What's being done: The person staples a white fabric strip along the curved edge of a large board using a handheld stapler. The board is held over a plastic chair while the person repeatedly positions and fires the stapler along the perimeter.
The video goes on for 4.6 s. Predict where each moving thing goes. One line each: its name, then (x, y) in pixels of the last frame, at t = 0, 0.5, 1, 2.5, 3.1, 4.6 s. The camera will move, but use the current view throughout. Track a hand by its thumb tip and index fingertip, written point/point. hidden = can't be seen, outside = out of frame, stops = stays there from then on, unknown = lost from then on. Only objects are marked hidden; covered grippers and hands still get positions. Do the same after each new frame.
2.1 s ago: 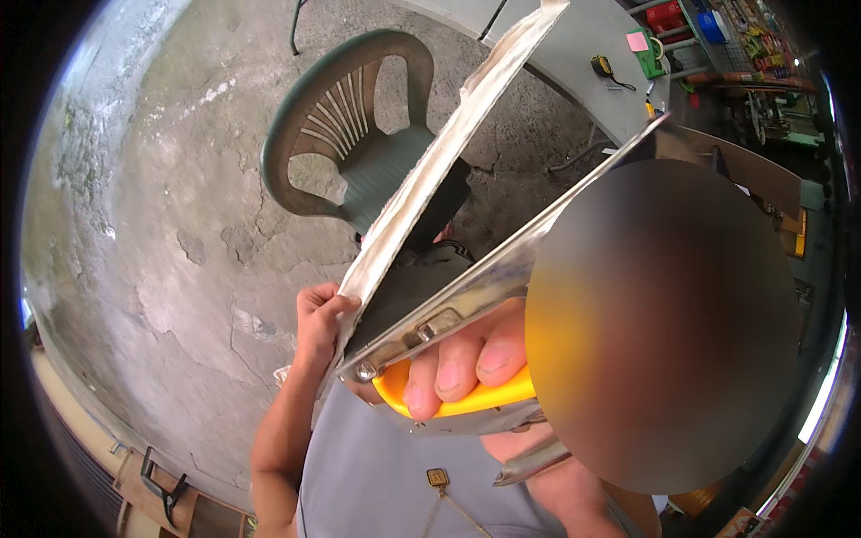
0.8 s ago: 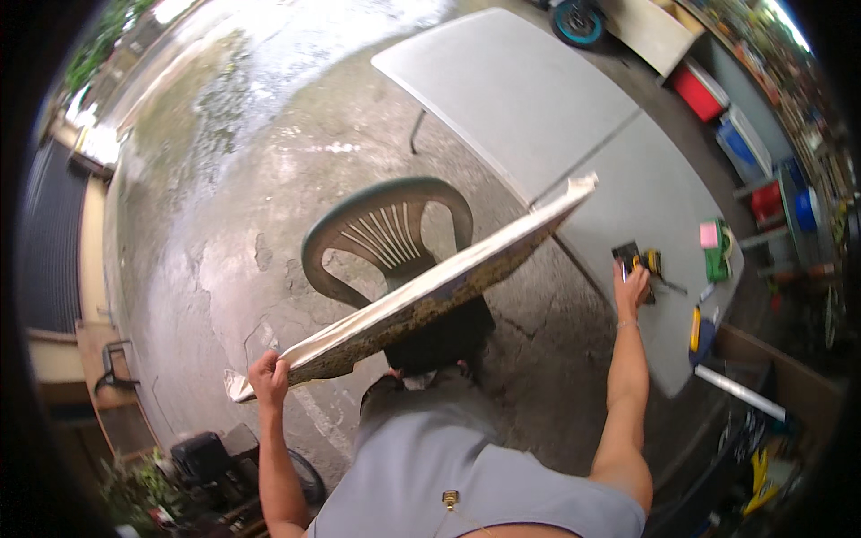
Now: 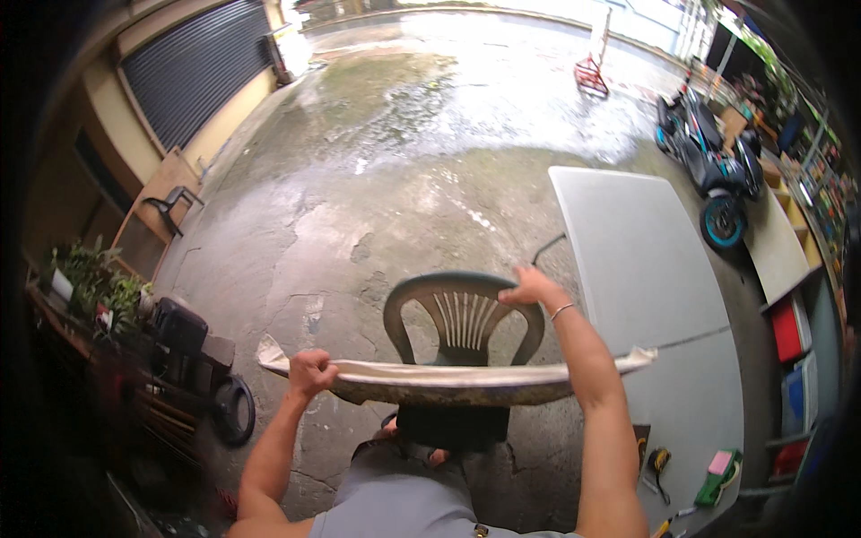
large board with painted canvas: (457, 383) (436, 408) (379, 374) (355, 402) (342, 396) (337, 384)
dark green plastic chair: (461, 352) (434, 362) (360, 345) stops
left hand: (331, 366)/(323, 369) (325, 422)/(317, 425) (311, 410)/(306, 415) (282, 415)/(276, 408) (245, 433)/(244, 419) (255, 398)/(244, 387)
right hand: (503, 297)/(516, 271) (457, 293)/(456, 276) (291, 301)/(286, 279) (307, 396)/(311, 387) (295, 390)/(308, 381) (295, 382)/(313, 373)

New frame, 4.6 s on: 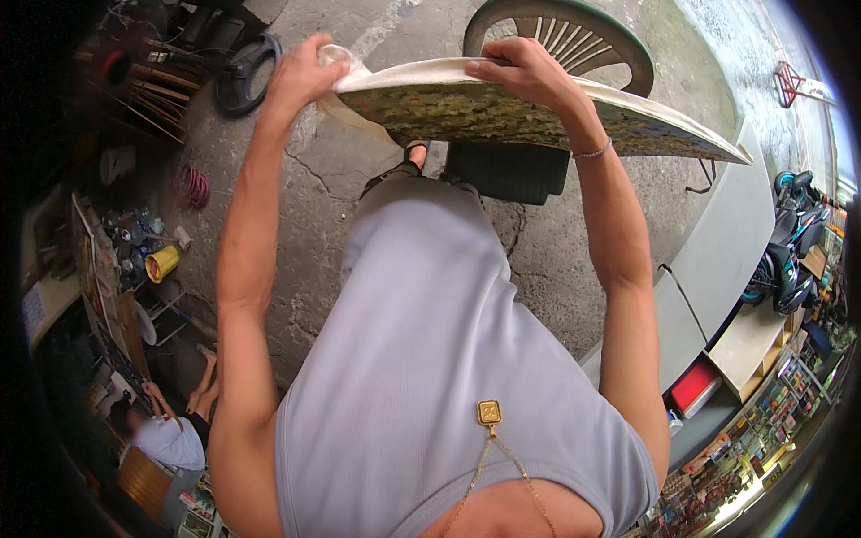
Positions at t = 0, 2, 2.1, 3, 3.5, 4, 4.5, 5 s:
large board with painted canvas: (514, 105) (524, 115) (521, 113) (531, 103) (545, 98) (527, 93) (525, 95) (546, 94)
metal staple gun with yellow grip: hidden (633, 347) (629, 347) (623, 288) (460, 117) (457, 105) (455, 100) (489, 98)
left hand: (352, 62)/(333, 41) (416, 51)/(393, 60) (420, 52)/(396, 59) (441, 85)/(427, 94) (454, 110)/(431, 120) (453, 112)/(422, 117) (452, 114)/(425, 120) (455, 108)/(433, 118)
right hand: (465, 70)/(488, 71) (614, 320)/(626, 339) (611, 329)/(623, 347) (619, 301)/(613, 296) (421, 217)/(447, 208) (423, 204)/(451, 191) (429, 189)/(456, 194) (443, 217)/(469, 219)

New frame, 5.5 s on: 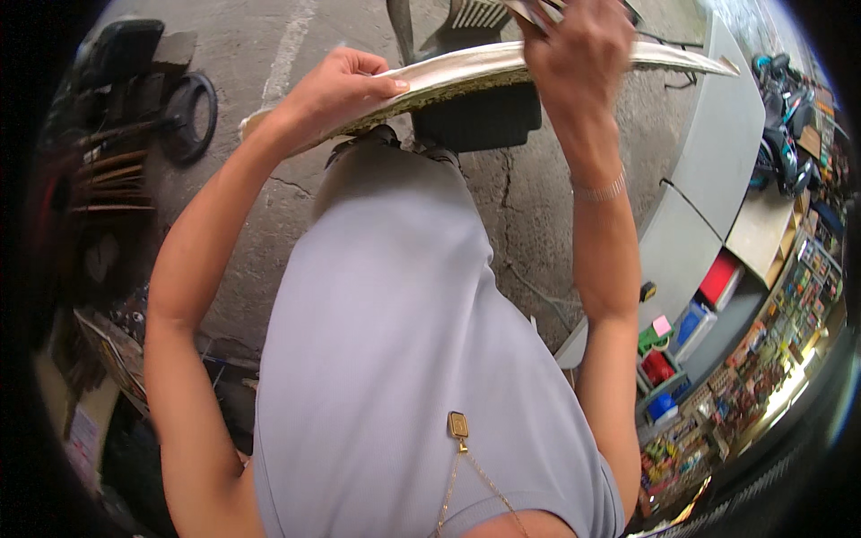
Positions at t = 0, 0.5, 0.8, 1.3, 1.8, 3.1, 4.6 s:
large board with painted canvas: (478, 74) (488, 87) (491, 90) (491, 86) (494, 84) (477, 85) (471, 86)
metal staple gun with yellow grip: (538, 13) hidden hidden hidden hidden (468, 20) (424, 199)
left hand: (405, 88)/(388, 105) (368, 85)/(353, 73) (366, 83)/(349, 79) (356, 79)/(346, 73) (360, 84)/(341, 76) (369, 93)/(359, 99) (393, 139)/(386, 151)
right hand: (543, 12)/outside outside outside outside outside (463, 6)/outside (398, 235)/(431, 228)

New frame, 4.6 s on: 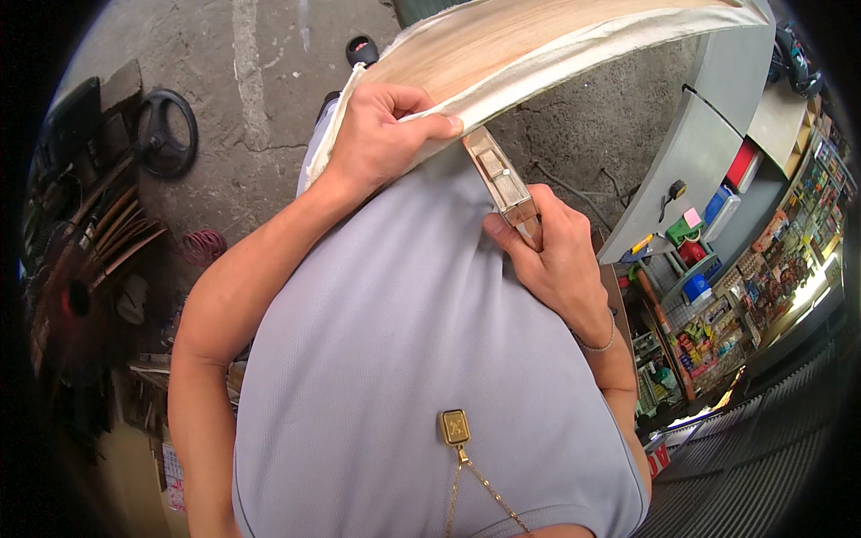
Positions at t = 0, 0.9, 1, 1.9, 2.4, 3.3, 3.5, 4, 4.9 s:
large board with painted canvas: (525, 51) (526, 58) (530, 59) (526, 57) (533, 38) (535, 29) (544, 16) outside (508, 15)
metal staple gun with yellow grip: (502, 182) (503, 183) (502, 182) hidden hidden outside outside outside outside
left hand: (453, 125)/(444, 135) (456, 135)/(444, 143) (459, 132)/(448, 142) (439, 74)/(390, 57) (433, 63)/(393, 66) (465, 37)/(406, 44) (441, 45)/(387, 58) (337, 90)/(305, 95) (295, 115)/(274, 104)
right hand: (488, 225)/(516, 210) (482, 209)/(513, 204) (480, 210)/(516, 209) outside outside outside outside outside outside

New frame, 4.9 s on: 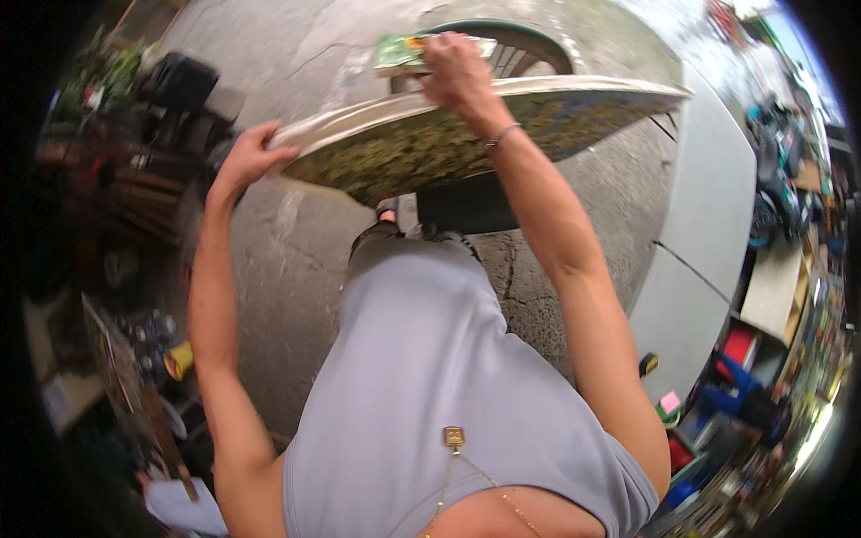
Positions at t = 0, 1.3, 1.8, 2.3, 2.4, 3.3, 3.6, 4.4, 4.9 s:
large board with painted canvas: (451, 134) (451, 137) (461, 135) (512, 131) (512, 136) (533, 138) (525, 137) (542, 133) (463, 146)
metal staple gun with yellow grip: (428, 55) (428, 61) (426, 66) (435, 64) (434, 64) (444, 146) (435, 230) (374, 197) (376, 232)
left hand: (295, 151)/(290, 144) (345, 133)/(337, 129) (344, 130)/(334, 130) (336, 137)/(325, 141) (333, 142)/(321, 148) (359, 162)/(362, 166) (359, 156)/(363, 160) (362, 161)/(367, 168) (362, 178)/(363, 182)
right hand: (411, 76)/(430, 53) (441, 66)/(436, 42) (443, 71)/(444, 56) (412, 80)/(433, 75) (407, 83)/(431, 73) (381, 171)/(424, 160) (391, 232)/(426, 222) (349, 222)/(383, 214) (352, 265)/(386, 246)

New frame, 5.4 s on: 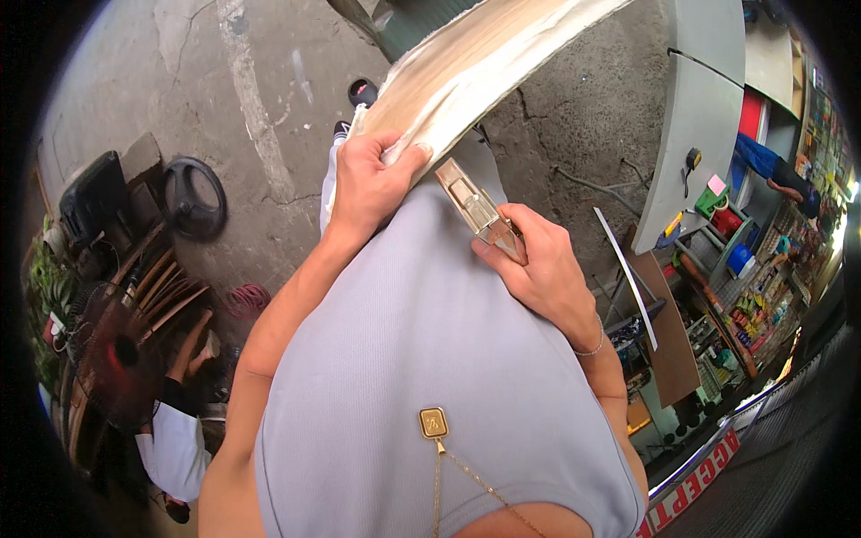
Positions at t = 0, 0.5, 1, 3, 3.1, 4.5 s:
large board with painted canvas: (471, 67) (474, 71) (474, 72) (484, 33) (485, 32) (474, 32)
metal staple gun with yellow grip: (478, 208) (478, 206) (478, 205) outside outside hidden
left hand: (419, 150)/(414, 155) (423, 151)/(420, 156) (429, 152)/(424, 156) (325, 131)/(310, 124) (322, 132)/(307, 126) (316, 124)/(308, 128)
right hand: (477, 248)/(494, 217) (474, 245)/(492, 217) (475, 243)/(496, 219) outside outside outside

